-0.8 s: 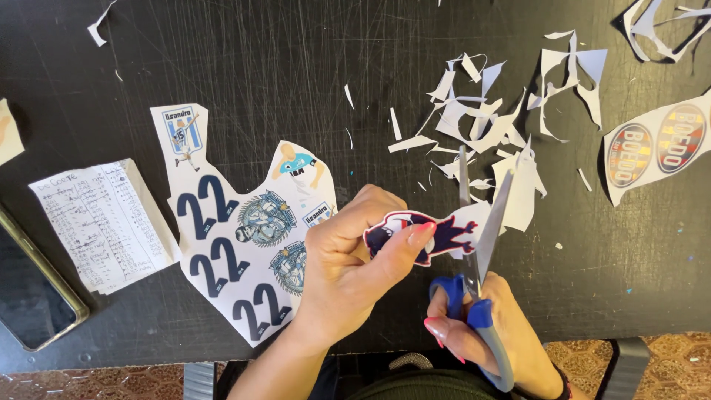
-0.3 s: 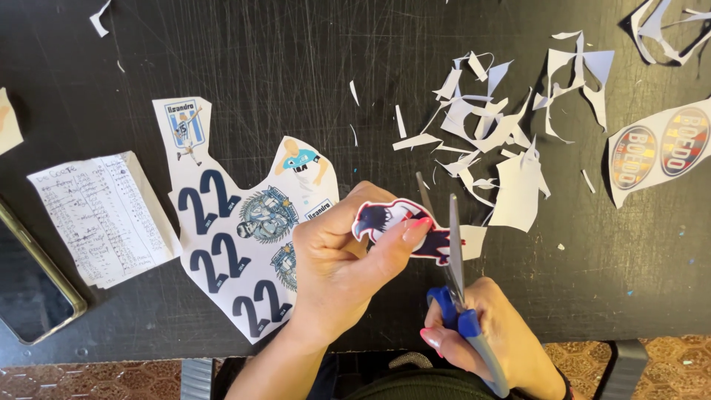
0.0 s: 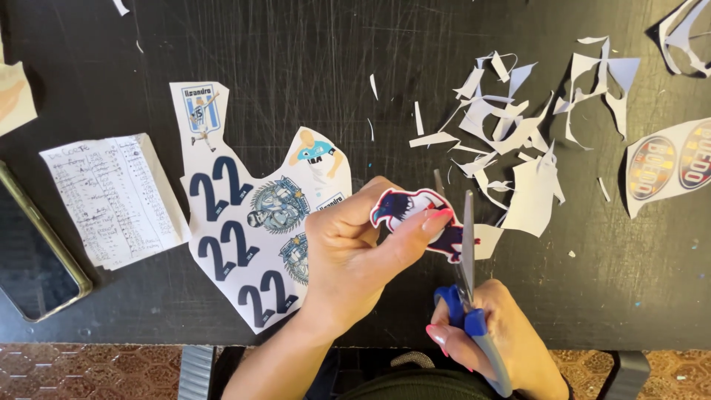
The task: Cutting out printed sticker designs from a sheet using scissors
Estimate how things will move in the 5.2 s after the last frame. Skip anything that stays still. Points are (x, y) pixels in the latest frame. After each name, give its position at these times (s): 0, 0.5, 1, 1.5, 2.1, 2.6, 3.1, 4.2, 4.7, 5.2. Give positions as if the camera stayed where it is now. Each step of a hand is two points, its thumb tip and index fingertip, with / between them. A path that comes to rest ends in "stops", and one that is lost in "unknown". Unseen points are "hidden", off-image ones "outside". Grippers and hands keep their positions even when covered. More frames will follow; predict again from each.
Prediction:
blue and gray scissors: (467, 297) (486, 285) (497, 283) (495, 282) (471, 297) (466, 302) (461, 300) (472, 293) (481, 291) (482, 285)
navy and red crow sticker: (423, 226) (442, 227) (456, 233) (453, 233) (430, 234) (418, 235) (416, 235) (463, 216) (473, 218) (472, 213)
left hand: (439, 218)/(420, 236) (457, 232)/(450, 233) (467, 234)/(454, 256) (461, 233)/(446, 262) (428, 220)/(397, 202) (422, 224)/(383, 217) (388, 214)/(376, 212) (430, 223)/(431, 227) (444, 233)/(445, 235) (442, 232)/(444, 237)
right hand: (427, 327)/(446, 347) (440, 332)/(455, 346) (439, 320)/(451, 337) (442, 318)/(451, 332) (432, 337)/(452, 348) (425, 344)/(449, 359) (419, 344)/(441, 356) (426, 329)/(453, 352) (431, 333)/(440, 343) (428, 319)/(443, 338)

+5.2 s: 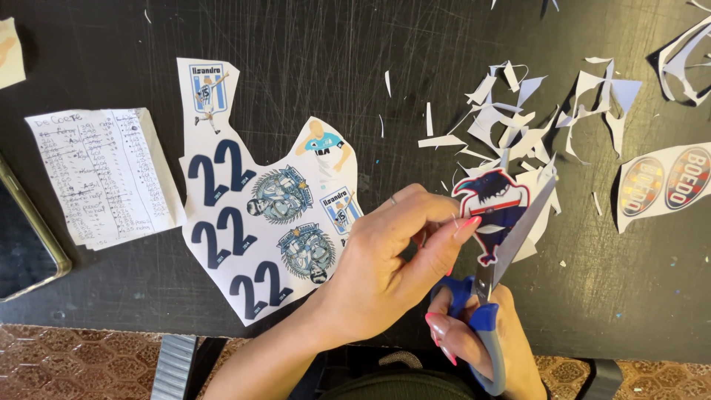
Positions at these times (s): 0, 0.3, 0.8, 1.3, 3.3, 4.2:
blue and gray scissors: (483, 287) (467, 291) (493, 296) (490, 292) hidden (492, 295)
navy and red crow sticker: (492, 212) (461, 222) (480, 263) (500, 274) (519, 282) (482, 260)
left hand: (461, 229)/(461, 234) (459, 224)/(453, 219) (482, 248)/(444, 279) (495, 255)/(445, 282) (506, 262)/(489, 287) (479, 246)/(471, 248)
right hand: (428, 317)/(441, 338) (422, 324)/(437, 339) (453, 353)/(457, 365) (440, 322)/(442, 329) unknown

